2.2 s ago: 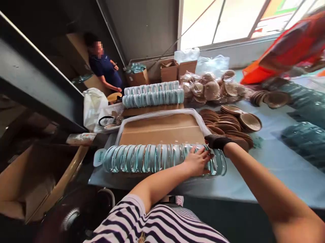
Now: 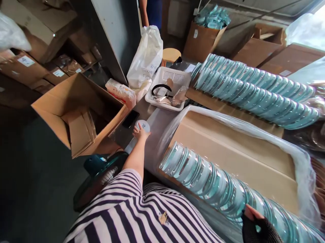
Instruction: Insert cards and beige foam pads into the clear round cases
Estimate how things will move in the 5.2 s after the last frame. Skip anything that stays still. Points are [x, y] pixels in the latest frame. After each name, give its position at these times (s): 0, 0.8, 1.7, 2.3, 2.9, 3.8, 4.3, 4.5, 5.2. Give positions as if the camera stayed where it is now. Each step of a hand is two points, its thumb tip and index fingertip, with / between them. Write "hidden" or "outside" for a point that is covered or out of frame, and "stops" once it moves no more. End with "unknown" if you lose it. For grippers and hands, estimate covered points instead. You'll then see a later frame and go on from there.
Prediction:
stack of white Sbeauty cards: [143, 126] [143, 127] [143, 127] [142, 125] [186, 139] [221, 181] outside outside outside
left hand: [151, 134]/[138, 123] [149, 134]/[138, 123] [148, 134]/[137, 123] [148, 131]/[137, 120] [186, 147]/[186, 131] [211, 172]/[216, 163] outside outside outside/[285, 236]
right hand: [244, 216]/[253, 199] [237, 209]/[237, 206] [233, 209]/[232, 204] [232, 211]/[230, 207] [184, 159]/[190, 140] [223, 185]/[227, 176] outside outside outside/[300, 226]

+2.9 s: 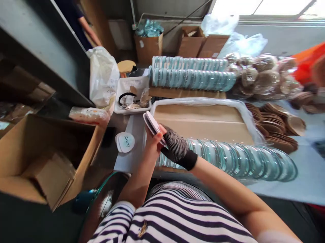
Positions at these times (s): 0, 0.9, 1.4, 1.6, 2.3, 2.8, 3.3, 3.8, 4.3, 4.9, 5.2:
stack of white Sbeauty cards: [154, 128] [185, 143] [257, 169] [270, 167] [250, 163] [250, 162] [290, 145] [281, 144] [282, 146] [281, 142] [283, 145]
white Sbeauty card: hidden hidden hidden hidden hidden [272, 161] [307, 201] [285, 175] hidden hidden hidden
left hand: [157, 133]/[155, 122] [185, 144]/[184, 135] [255, 175]/[242, 170] [275, 185]/[257, 180] [261, 170]/[247, 161] [257, 166]/[244, 156] [284, 148]/[281, 143] [275, 149]/[273, 144] [279, 150]/[271, 144] [279, 146]/[273, 141] [280, 148]/[274, 142]
right hand: [161, 144]/[158, 126] [193, 148]/[195, 140] [279, 177]/[259, 171] [295, 181]/[268, 172] [266, 163]/[254, 150] [289, 176]/[275, 168] outside/[316, 211] [297, 181]/[289, 180] [290, 176]/[277, 169] [276, 164]/[277, 170] [296, 167]/[287, 173]

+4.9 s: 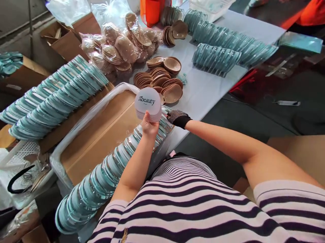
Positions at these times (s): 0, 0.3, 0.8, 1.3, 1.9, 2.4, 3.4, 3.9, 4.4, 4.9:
stack of white Sbeauty cards: [148, 103] [150, 104] [151, 111] [137, 113] [138, 113] [139, 114] [140, 120] [125, 123] stops
white Sbeauty card: hidden hidden [156, 108] [178, 130] [164, 132] [165, 131] hidden hidden hidden hidden
white Sbeauty card: hidden hidden hidden hidden hidden hidden [144, 116] [169, 147] [155, 138] hidden
left hand: [148, 109]/[147, 105] [149, 110]/[148, 105] [154, 116]/[149, 111] [138, 119]/[134, 115] [139, 119]/[136, 115] [139, 120]/[136, 115] [142, 124]/[138, 120] [126, 128]/[123, 124] stops
right hand: [165, 117]/[168, 120] [166, 114]/[168, 121] [163, 103]/[161, 92] [185, 130]/[186, 127] [168, 131]/[170, 129] [167, 131]/[170, 129] [151, 116]/[150, 103] [178, 149]/[178, 144] [160, 140]/[163, 138] [155, 140]/[157, 139]

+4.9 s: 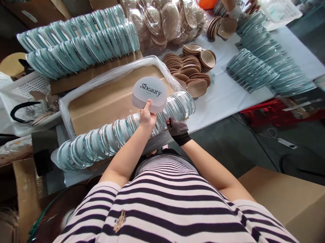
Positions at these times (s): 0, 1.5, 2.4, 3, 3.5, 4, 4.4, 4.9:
stack of white Sbeauty cards: [150, 94] [142, 99] [150, 105] [137, 100] [138, 100] [139, 101] [140, 100] [128, 107]
white Sbeauty card: hidden hidden hidden [176, 118] [160, 121] hidden hidden hidden
left hand: [149, 100]/[145, 95] [141, 105]/[139, 100] [149, 111]/[146, 105] [137, 106]/[134, 100] [137, 106]/[135, 100] [138, 106]/[136, 100] [140, 106]/[136, 101] [135, 111]/[132, 106]
right hand: [168, 123]/[169, 123] [168, 118]/[168, 118] [172, 102]/[172, 94] [182, 123]/[186, 119] [164, 124]/[168, 121] [160, 124]/[159, 126] [161, 108]/[160, 105] [158, 112]/[163, 109]

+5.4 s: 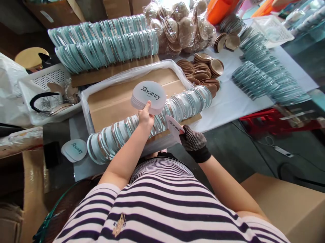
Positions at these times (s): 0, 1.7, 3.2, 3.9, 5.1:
stack of white Sbeauty cards: [149, 97] [151, 97] [135, 100] [135, 102] [103, 125]
left hand: [149, 102]/[145, 98] [153, 103]/[149, 99] [136, 105]/[133, 101] [136, 105]/[133, 101] [106, 130]/[96, 125]
right hand: [182, 131]/[183, 129] [173, 100]/[172, 96] [161, 128]/[162, 128] [151, 131]/[156, 131] [147, 116]/[149, 111]

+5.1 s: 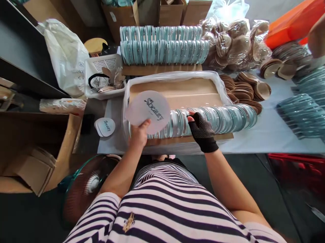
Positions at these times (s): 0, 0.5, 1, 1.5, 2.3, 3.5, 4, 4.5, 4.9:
stack of white Sbeauty cards: [148, 112] [161, 111] [165, 101] [164, 102] [164, 105] [150, 102] stops
white Sbeauty card: hidden [201, 104] [180, 138] [177, 124] hidden hidden hidden hidden hidden
white Sbeauty card: hidden hidden hidden hidden [170, 103] [165, 126] hidden hidden hidden
left hand: [150, 117]/[142, 111] [161, 114]/[157, 110] [165, 105]/[162, 100] [164, 105]/[161, 100] [167, 108]/[164, 105] [150, 103]/[147, 100] [151, 104]/[147, 100] stops
right hand: [187, 116]/[187, 113] [201, 117]/[204, 111] [184, 139]/[186, 137] [179, 129]/[180, 130] [182, 110]/[186, 99] [164, 133]/[167, 129] [164, 134]/[164, 135] [158, 133]/[160, 130] [162, 133]/[162, 134]

